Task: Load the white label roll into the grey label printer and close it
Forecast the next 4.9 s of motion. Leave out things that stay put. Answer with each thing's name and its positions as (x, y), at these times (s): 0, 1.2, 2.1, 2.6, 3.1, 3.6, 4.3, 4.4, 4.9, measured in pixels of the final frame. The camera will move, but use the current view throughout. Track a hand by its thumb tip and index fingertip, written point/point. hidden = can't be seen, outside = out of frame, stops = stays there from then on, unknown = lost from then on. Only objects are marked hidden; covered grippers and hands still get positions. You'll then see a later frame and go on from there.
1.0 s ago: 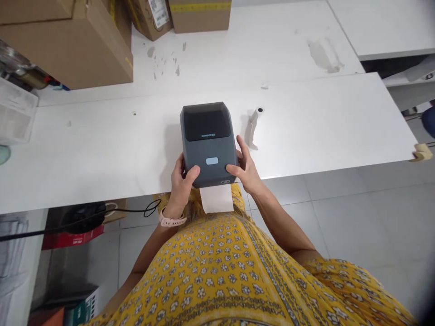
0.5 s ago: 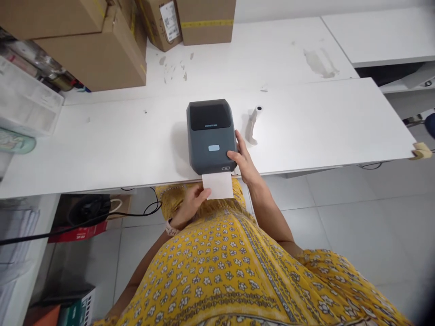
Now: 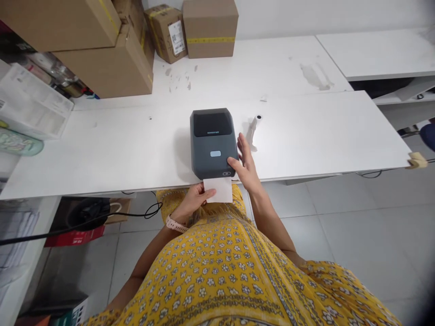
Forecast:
grey label printer: (213, 145) (210, 137) (213, 139) (209, 120) stops
large white label roll: hidden hidden hidden (212, 138) (210, 139) (216, 132) (243, 117) (241, 116) (238, 122)
left hand: (217, 190)/(216, 193) (205, 165)/(205, 148) (172, 147)/(185, 130) (194, 147)/(192, 142) (196, 146)/(195, 137) stops
right hand: (228, 157)/(234, 135) (222, 158)/(217, 153) (238, 153)/(236, 120) (225, 20)/outside (207, 143)/(197, 125) (220, 147)/(203, 111) (246, 123)/(238, 103) (243, 125)/(235, 106) (262, 122)/(259, 109)

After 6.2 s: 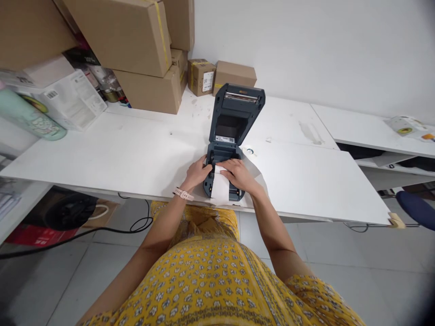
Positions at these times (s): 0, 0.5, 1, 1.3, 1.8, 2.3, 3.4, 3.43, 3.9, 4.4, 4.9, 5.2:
grey label printer: (228, 144) (229, 144) (229, 144) (230, 144) (230, 144) (230, 144) (230, 144) (230, 144) (230, 144) (230, 144) (228, 161) (225, 168)
left hand: (209, 166)/(210, 156) (213, 163)/(209, 156) (213, 163)/(209, 155) (217, 165)/(219, 162) (218, 169)/(221, 165) (214, 168)/(219, 169) (217, 169)/(219, 169) (218, 169)/(220, 169) (223, 175)/(225, 173) (222, 175)/(226, 174) (211, 182)/(194, 157) (216, 179)/(204, 160)
right hand: (221, 170)/(215, 166) (221, 170)/(212, 165) (225, 170)/(214, 165) (226, 170)/(215, 166) (227, 170)/(218, 167) (219, 172)/(218, 166) (216, 178)/(217, 167) (216, 178)/(217, 167) (218, 188)/(214, 166) (283, 91)/(284, 78) (266, 141)/(249, 133) (239, 180)/(249, 165)

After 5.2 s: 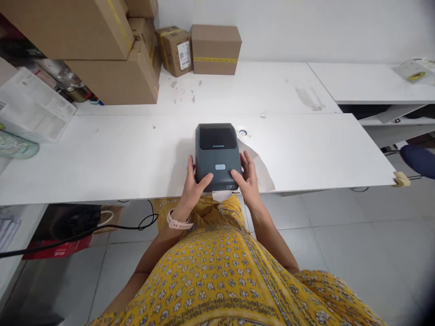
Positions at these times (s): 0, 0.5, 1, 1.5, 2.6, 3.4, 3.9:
grey label printer: (217, 158) (217, 160) (217, 158) (219, 156) (220, 147) (218, 132) (216, 132)
thin white paper roll: (217, 160) (217, 160) (217, 160) (217, 160) (217, 160) (215, 158) (353, 171)
left hand: (208, 173)/(191, 154) (198, 186)/(188, 174) (229, 192)/(229, 208) (217, 206)/(216, 215) (196, 159)/(191, 147) (202, 158)/(196, 138) (199, 158)/(197, 140)
right hand: (232, 170)/(242, 150) (232, 170)/(240, 152) (233, 169)/(239, 152) (228, 173)/(224, 163) (252, 159)/(251, 131) (208, 162)/(207, 160) (340, 170)/(327, 134)

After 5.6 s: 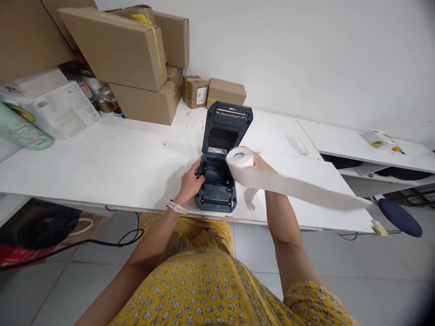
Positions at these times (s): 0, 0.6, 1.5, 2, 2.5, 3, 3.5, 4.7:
grey label printer: (220, 158) (219, 156) (220, 155) (221, 155) (222, 164) (220, 179) stops
large white label roll: (240, 163) (217, 172) stops
left hand: (202, 177)/(202, 159) (201, 178)/(202, 158) (202, 175)/(203, 162) (210, 194)/(196, 176) (210, 206)/(195, 184) (208, 198)/(192, 178) (211, 195)/(203, 178) unknown
right hand: (225, 171)/(224, 157) (208, 183)/(206, 165) (203, 213)/(203, 192) (244, 174)/(238, 163) (258, 134)/(240, 125) (233, 193)/(240, 180) (232, 196)/(237, 182) (221, 195)/(218, 191)

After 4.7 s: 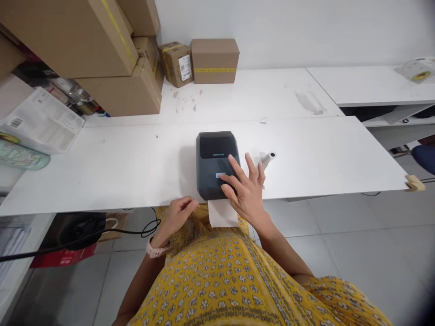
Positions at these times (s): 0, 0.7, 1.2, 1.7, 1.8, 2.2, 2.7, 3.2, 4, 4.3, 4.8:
grey label printer: (218, 165) (219, 166) (220, 159) (217, 140) stops
large white label roll: (216, 158) (216, 158) (216, 158) (216, 158) (216, 158) (218, 160) (259, 146) (250, 154) stops
thin white paper roll: (268, 160) (268, 160) (268, 160) (268, 160) (268, 160) (268, 160) (268, 160) (268, 160) (232, 167) (216, 169) (213, 169)
right hand: (222, 184)/(219, 179) (244, 191)/(243, 172) (254, 149)/(250, 115) (219, 114)/(220, 87) (211, 145)/(204, 129) (213, 172)/(203, 144) (257, 152)/(253, 129) (279, 157)/(277, 142) unknown

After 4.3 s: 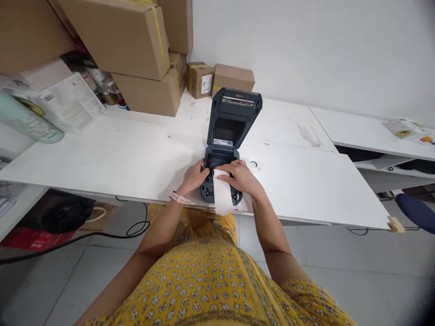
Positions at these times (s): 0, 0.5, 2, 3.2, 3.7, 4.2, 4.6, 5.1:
grey label printer: (226, 148) (226, 147) (225, 148) (224, 171) stops
left hand: (206, 169)/(208, 160) (213, 165)/(211, 154) (215, 168)/(211, 155) (217, 182)/(208, 165) (201, 198)/(200, 205) (230, 204)/(228, 219) (223, 216)/(216, 231) (200, 183)/(204, 171)
right hand: (218, 175)/(214, 169) (219, 173)/(211, 168) (232, 200)/(222, 198) (238, 189)/(245, 172) (240, 191)/(245, 176) (240, 191)/(243, 176) (229, 192)/(227, 182) (237, 192)/(237, 176)

